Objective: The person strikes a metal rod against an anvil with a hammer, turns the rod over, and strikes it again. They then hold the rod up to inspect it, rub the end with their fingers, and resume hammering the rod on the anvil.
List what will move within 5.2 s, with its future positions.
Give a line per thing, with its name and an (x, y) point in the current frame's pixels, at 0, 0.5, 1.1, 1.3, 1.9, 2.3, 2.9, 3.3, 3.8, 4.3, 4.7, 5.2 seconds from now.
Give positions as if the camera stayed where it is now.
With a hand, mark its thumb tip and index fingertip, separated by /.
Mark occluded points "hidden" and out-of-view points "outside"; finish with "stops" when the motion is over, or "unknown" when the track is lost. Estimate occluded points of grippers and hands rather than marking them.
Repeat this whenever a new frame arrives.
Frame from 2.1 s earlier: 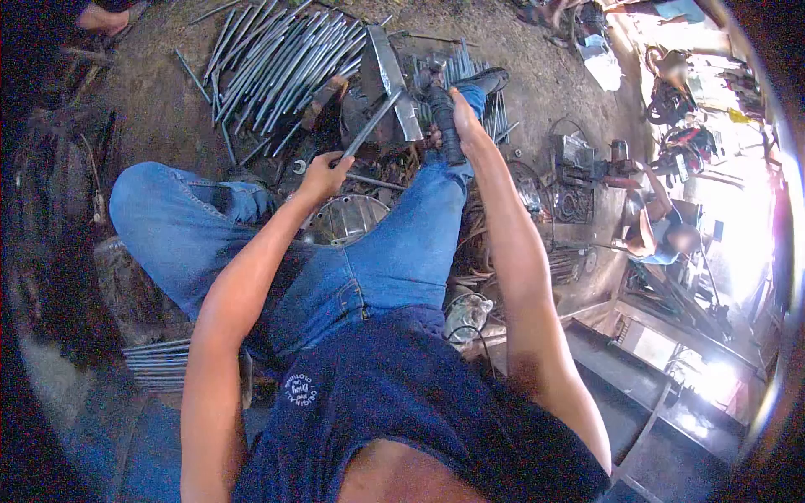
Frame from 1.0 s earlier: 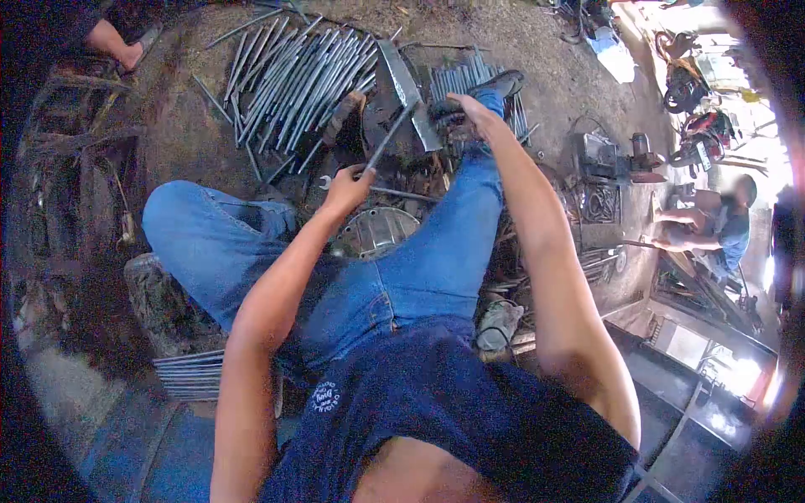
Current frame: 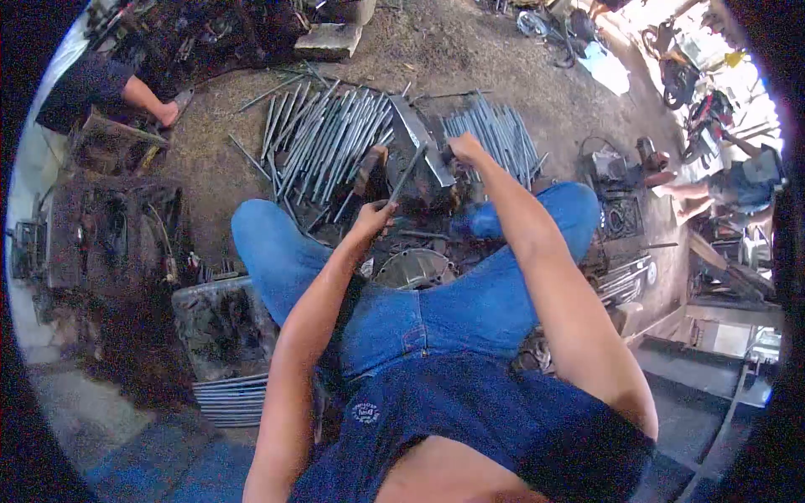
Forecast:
steel rod: (402, 180) (387, 184) (397, 184) (392, 185) (384, 138) (390, 128) (399, 126) (398, 129) (387, 135) (390, 136) (388, 141) (380, 136)
left hand: (397, 205)/(396, 207) (378, 210)/(376, 220) (387, 198)/(390, 199) (388, 188)/(393, 187) (399, 145)/(398, 144) (403, 133)/(400, 132) (408, 134)/(399, 129) (410, 142)/(399, 138) (403, 146)/(391, 145) (399, 147)/(395, 142) (399, 154)/(391, 152) (392, 156)/(387, 142)

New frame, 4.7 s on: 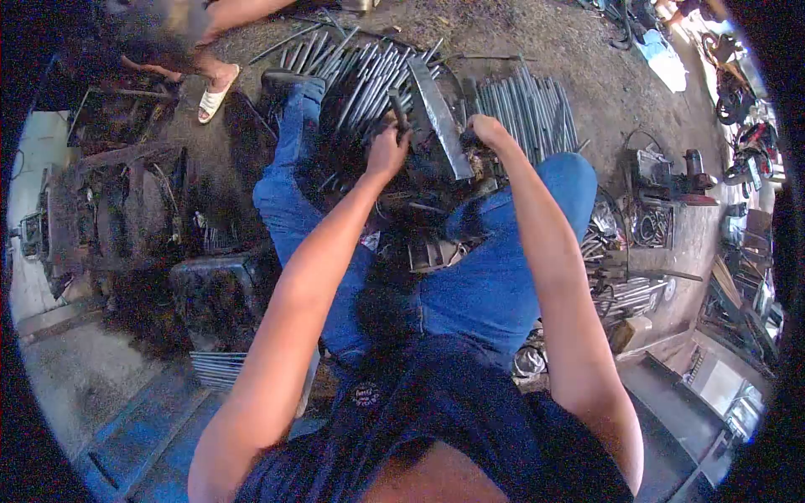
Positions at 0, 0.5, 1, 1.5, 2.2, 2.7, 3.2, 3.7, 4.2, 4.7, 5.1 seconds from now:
steel rod: (399, 116) (392, 105) (408, 62) (410, 137) (407, 138) (409, 134) (403, 137) (401, 144) (405, 148) (410, 152) (409, 155)
ball-peen hammer with black wrapped handle: (470, 135) (477, 131) (476, 138) (485, 150) (493, 173) (473, 143) (450, 161) (457, 166) (462, 170) (465, 168) (499, 122)
left hand: (410, 133)/(402, 128) (404, 131)/(400, 113) (397, 97)/(390, 94) (397, 168)/(388, 167) (388, 161)/(387, 168) (390, 158)/(392, 170) (389, 165)/(388, 173) (381, 167)/(376, 178) (387, 174)/(376, 186) (390, 179)/(382, 186) (391, 183)/(380, 187)
right hand: (468, 124)/(470, 128) (470, 107)/(466, 128) (458, 125)/(454, 136) (468, 137)/(467, 144) (478, 158)/(479, 169) (461, 150)/(468, 146) (437, 173)/(443, 174) (452, 160)/(452, 177) (462, 158)/(456, 178) (462, 158)/(457, 180) (511, 107)/(493, 137)

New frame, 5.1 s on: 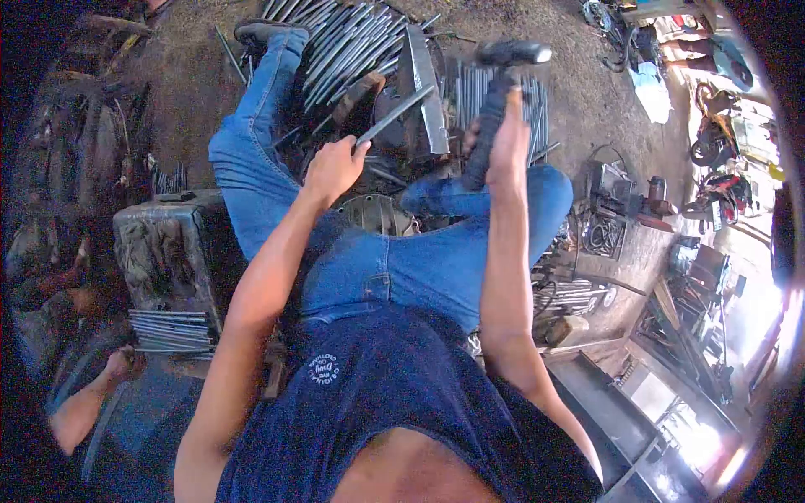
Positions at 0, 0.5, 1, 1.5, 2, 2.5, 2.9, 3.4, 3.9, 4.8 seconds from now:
ball-peen hammer with black wrapped handle: (494, 107) (458, 118) (451, 139) (527, 91) (451, 114) (447, 138) (555, 92) (456, 123) (439, 148) (442, 121)
right hand: (511, 96)/(484, 119) (469, 102)/(447, 121) (459, 126)/(443, 153) (558, 72)/(517, 96) (465, 97)/(441, 120) (455, 125)/(439, 153) (598, 77)/(540, 88) (469, 108)/(445, 133) (442, 139)/(430, 160) (456, 105)/(433, 131)

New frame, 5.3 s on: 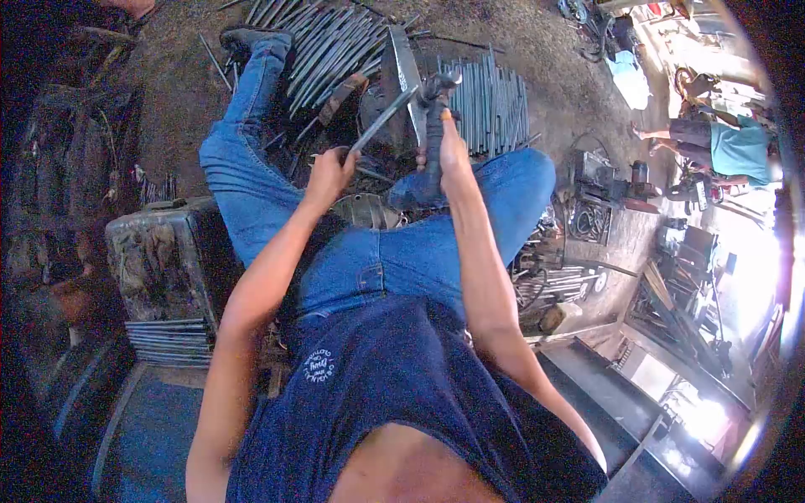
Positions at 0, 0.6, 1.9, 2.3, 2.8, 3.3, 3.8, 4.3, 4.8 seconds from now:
ball-peen hammer with black wrapped handle: (435, 123) (435, 105) (444, 109) (431, 134) (539, 73) (433, 116) (441, 119) (431, 109) (434, 133)
right hand: (447, 111)/(424, 135) (451, 83)/(428, 104) (459, 96)/(432, 115) (443, 125)/(424, 148) (569, 63)/(517, 70) (447, 101)/(423, 125) (457, 105)/(430, 127) (443, 92)/(424, 116) (446, 121)/(424, 144)

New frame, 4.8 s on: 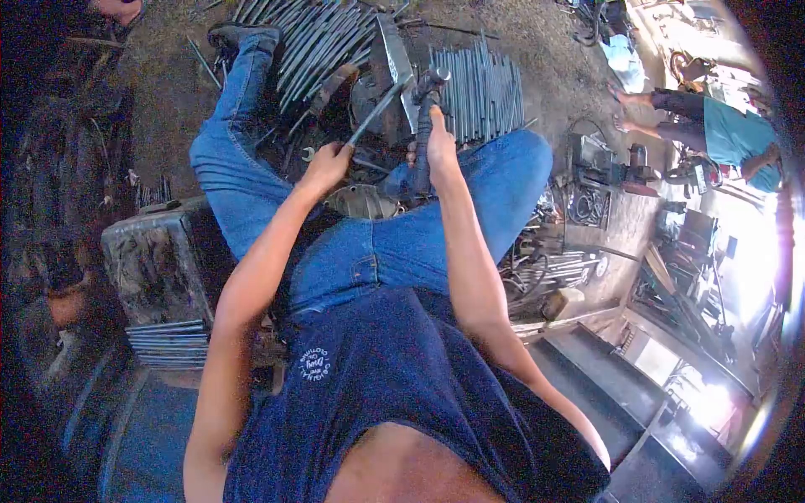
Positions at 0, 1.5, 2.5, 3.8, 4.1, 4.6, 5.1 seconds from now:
steel rod: (375, 114) (369, 115) (367, 130) (375, 112) (371, 115) stops
ball-peen hammer with black wrapped handle: (426, 119) (422, 116) (410, 112) (441, 96) (430, 116) (487, 79) (429, 104)
right hand: (437, 107)/(416, 131) (436, 101)/(415, 129) (422, 100)/(401, 132) (451, 75)/(425, 94) (446, 100)/(424, 126) (517, 66)/(475, 87) (443, 88)/(419, 114)

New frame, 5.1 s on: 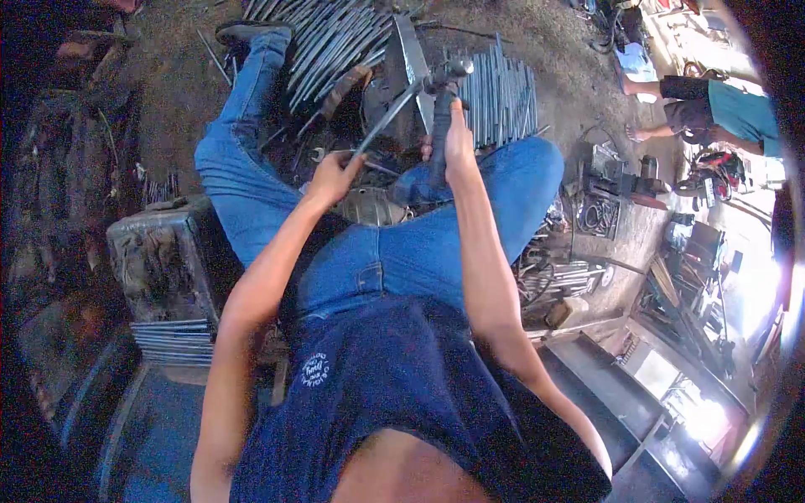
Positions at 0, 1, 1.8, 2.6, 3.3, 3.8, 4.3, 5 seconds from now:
ball-peen hammer with black wrapped handle: (444, 113) (435, 111) (438, 137) (440, 106) (495, 103) (441, 105) (442, 130) (441, 104)
left hand: (365, 155)/(353, 153) (366, 155)/(362, 163) (363, 158)/(360, 170) (362, 158)/(357, 176) (367, 166)/(365, 179) (371, 166)/(367, 171) (364, 157)/(364, 160) (367, 154)/(364, 155)
right hand: (458, 97)/(433, 123) (445, 100)/(431, 123) (449, 126)/(435, 155) (452, 97)/(430, 122) (522, 88)/(479, 115) (459, 92)/(431, 121) (453, 120)/(433, 145) (453, 93)/(427, 122)

